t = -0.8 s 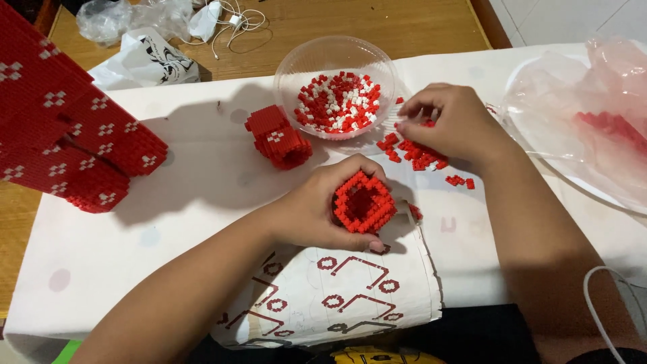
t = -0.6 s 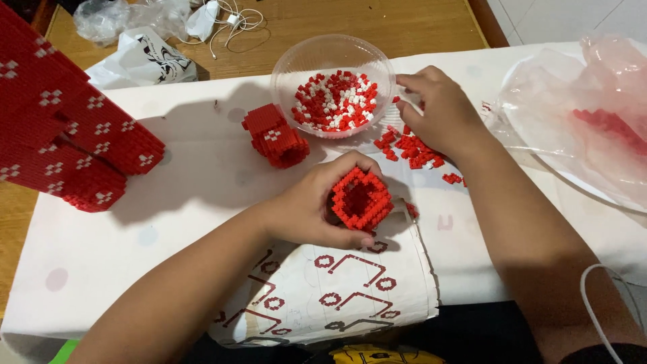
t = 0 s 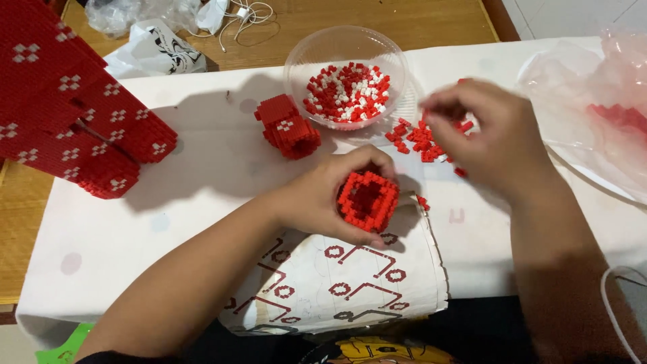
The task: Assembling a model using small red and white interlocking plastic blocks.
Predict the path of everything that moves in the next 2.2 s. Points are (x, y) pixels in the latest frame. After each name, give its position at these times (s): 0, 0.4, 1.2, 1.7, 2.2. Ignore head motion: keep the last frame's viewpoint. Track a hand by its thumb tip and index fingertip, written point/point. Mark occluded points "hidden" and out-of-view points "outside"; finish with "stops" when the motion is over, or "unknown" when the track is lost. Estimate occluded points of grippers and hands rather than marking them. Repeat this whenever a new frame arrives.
hollow red block assembly: (367, 200) (364, 202) (382, 224) (386, 230) (388, 227)
small red block: (424, 142) (435, 181) (446, 191) (443, 190) (438, 215)
left hand: (378, 247)/(388, 179) (370, 259)/(392, 188) (394, 263)/(409, 206) (394, 265)/(407, 207) (398, 278)/(413, 206)
right hand: (427, 119)/(420, 110) (435, 188)/(431, 179) (446, 195)/(449, 186) (446, 198)/(450, 189) (434, 213)/(445, 206)

